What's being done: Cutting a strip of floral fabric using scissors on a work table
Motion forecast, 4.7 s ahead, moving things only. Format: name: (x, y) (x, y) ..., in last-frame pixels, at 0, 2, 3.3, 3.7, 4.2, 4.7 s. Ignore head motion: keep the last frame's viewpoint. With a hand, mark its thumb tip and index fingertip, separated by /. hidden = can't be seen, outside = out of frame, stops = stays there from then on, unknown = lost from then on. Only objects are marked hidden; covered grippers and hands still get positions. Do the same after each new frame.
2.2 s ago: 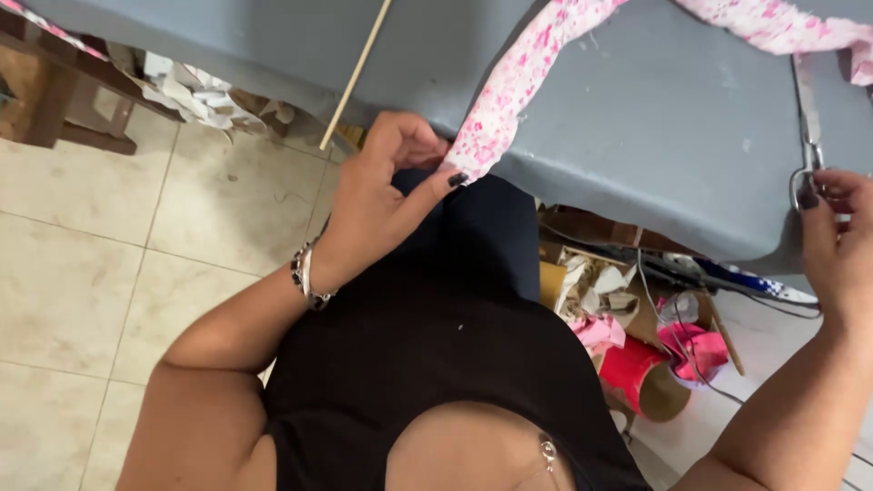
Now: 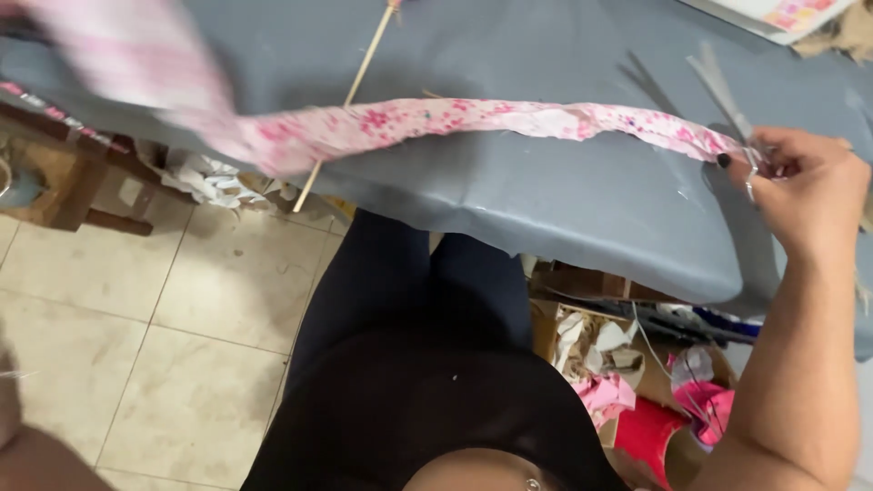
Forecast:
pink floral fabric strip: (321, 134) (451, 98) (482, 173) (509, 193) (530, 209) (543, 218)
metal scissors: (745, 134) (641, 215) (671, 304) (638, 342) (613, 326) (613, 337)
right hand: (739, 168)/(759, 174) (657, 254)/(664, 244) (630, 297)/(634, 304) (603, 375)/(594, 355) (581, 362)/(581, 354) (583, 367)/(580, 363)

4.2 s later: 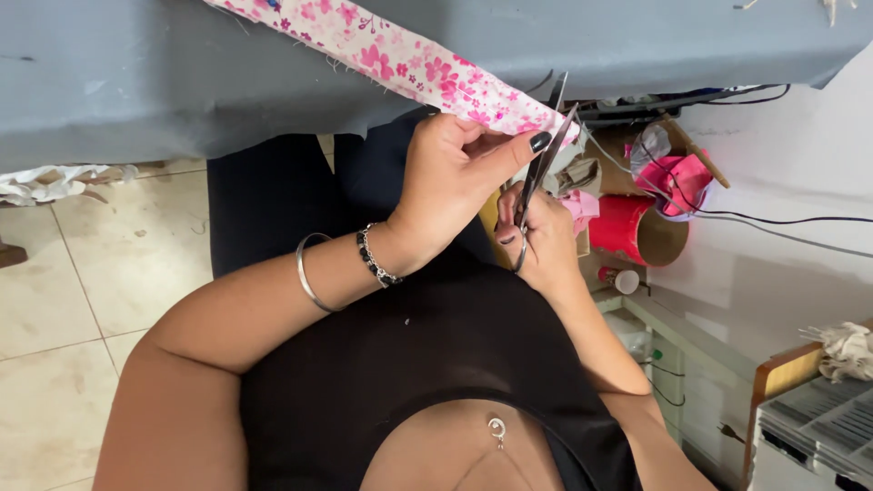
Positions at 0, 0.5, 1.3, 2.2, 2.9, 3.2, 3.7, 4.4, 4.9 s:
pink floral fabric strip: (389, 57) (399, 63) (411, 80) (421, 83) (412, 87) (409, 88) (410, 94) (390, 106) (373, 110)
metal scissors: (537, 166) (536, 178) (530, 192) (517, 194) (512, 194) (510, 197) (511, 203) (495, 217) (490, 224)
left hand: (536, 136)/(534, 136) (533, 135)/(534, 135) (490, 182)/(458, 153) (490, 174)/(495, 134) (474, 184)/(483, 132) (472, 190)/(477, 135) (455, 197)/(472, 141) (429, 228)/(452, 173) (407, 246)/(429, 184)
right hand: (499, 239)/(503, 221) (503, 243)/(506, 231) (502, 254)/(509, 249) (494, 264)/(500, 257) (497, 270)/(506, 268) (499, 273)/(510, 272) (504, 279)/(517, 269) (512, 291)/(529, 292) (517, 298)/(529, 290)

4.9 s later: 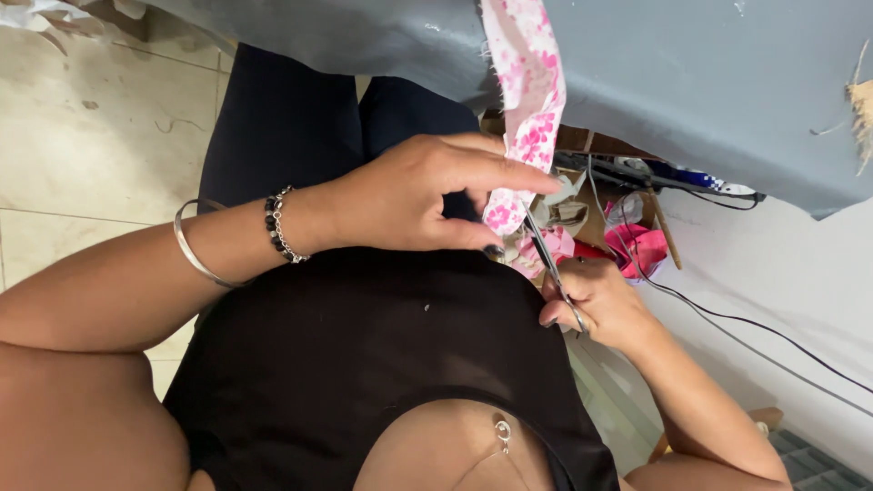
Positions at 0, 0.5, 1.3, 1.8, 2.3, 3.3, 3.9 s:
pink floral fabric strip: (532, 95) (525, 96) (513, 97) (506, 96) (526, 89) (520, 21) outside
metal scissors: (537, 239) (537, 240) (537, 247) (537, 248) (532, 246) (554, 234) (559, 225)
left hand: (499, 239)/(557, 189) (502, 217)/(556, 192) (480, 224)/(542, 209) (470, 225)/(534, 213) (489, 220)/(551, 192) (584, 185)/(558, 167) (591, 188)/(587, 163)
right hand: (546, 317)/(549, 312) (546, 312)/(560, 303) (554, 314)/(587, 301) (560, 316)/(602, 292) (548, 313)/(559, 314) (556, 305)/(552, 302) (531, 279)/(540, 266)

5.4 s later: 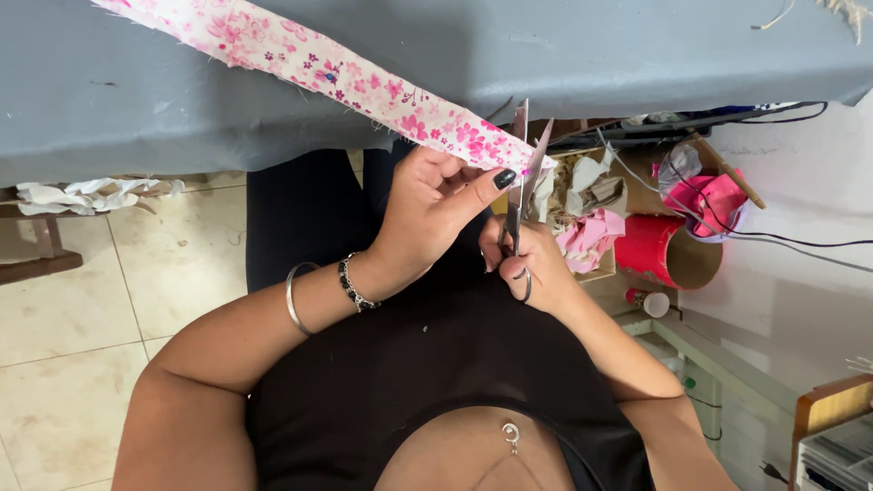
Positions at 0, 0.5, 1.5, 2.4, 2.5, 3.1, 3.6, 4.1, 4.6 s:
pink floral fabric strip: (334, 74) (344, 76) (383, 108) (374, 131) (367, 130) (357, 140) (355, 147) (348, 144) (339, 145)
metal scissors: (520, 195) (520, 199) (525, 220) (507, 236) (505, 240) (494, 242) (484, 242) stops
left hand: (488, 180)/(480, 175) (497, 179)/(485, 182) (474, 209)/(464, 203) (426, 234)/(411, 220) (423, 224)/(408, 219) (408, 236)/(393, 243) (387, 250)/(376, 259) (367, 259)/(368, 260) (358, 267)/(364, 259)
right hand: (512, 272)/(492, 264) (505, 271)/(499, 269) (513, 290)/(526, 279) (512, 308)/(531, 296) (510, 312)/(529, 297) (501, 307)/(524, 284) (502, 309)/(526, 282) (513, 301)/(531, 272) (508, 306)/(529, 276)

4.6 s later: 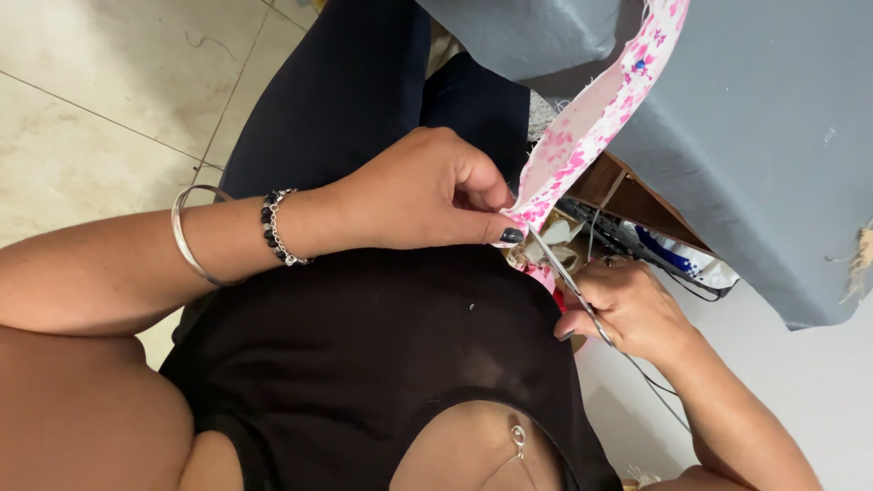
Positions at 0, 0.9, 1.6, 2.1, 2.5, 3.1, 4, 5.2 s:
pink floral fabric strip: (597, 112) (597, 113) (608, 120) (604, 92) (619, 71) (606, 70) (593, 69) (635, 86)
metal scissors: (557, 265) (554, 261) (569, 262) (572, 261) (586, 252) (601, 247) stops
left hand: (508, 228)/(507, 220) (508, 228)/(504, 227) (574, 203)/(554, 193) (597, 201)/(584, 193) (631, 215)/(619, 213) (616, 216)/(602, 215) (609, 215)/(594, 218) (613, 245)/(664, 209)
right hand: (555, 331)/(575, 314) (558, 326)/(579, 304) (566, 325)/(595, 308) (548, 319)/(561, 313) (553, 305)/(550, 290) (568, 303)/(545, 285) (561, 292)/(543, 285) (564, 299)/(550, 296)

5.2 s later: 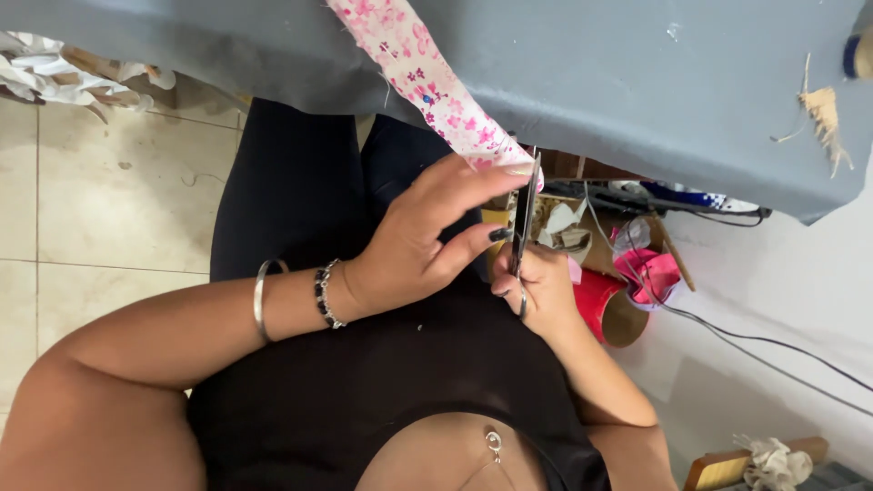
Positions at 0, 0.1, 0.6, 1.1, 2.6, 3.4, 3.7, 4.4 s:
pink floral fabric strip: (430, 85) (427, 84) (426, 88) (425, 92) (423, 100) (425, 101) (428, 103) (424, 110)
metal scissors: (524, 221) (522, 219) (514, 226) (504, 229) (492, 230) (494, 233) (499, 234) (498, 243)
left hand: (492, 220)/(509, 172) (493, 202)/(517, 153) (476, 181)/(497, 140) (452, 189)/(477, 152) (422, 202)/(465, 161) (397, 214)/(453, 180) (391, 222)/(452, 189) (387, 229)/(451, 202)
right hand: (499, 284)/(501, 285) (496, 285)/(499, 287) (492, 290)/(497, 290) (487, 294)/(501, 291) (492, 294)/(505, 288) (500, 296)/(521, 293) (512, 296)/(530, 300) (511, 302)/(529, 304)

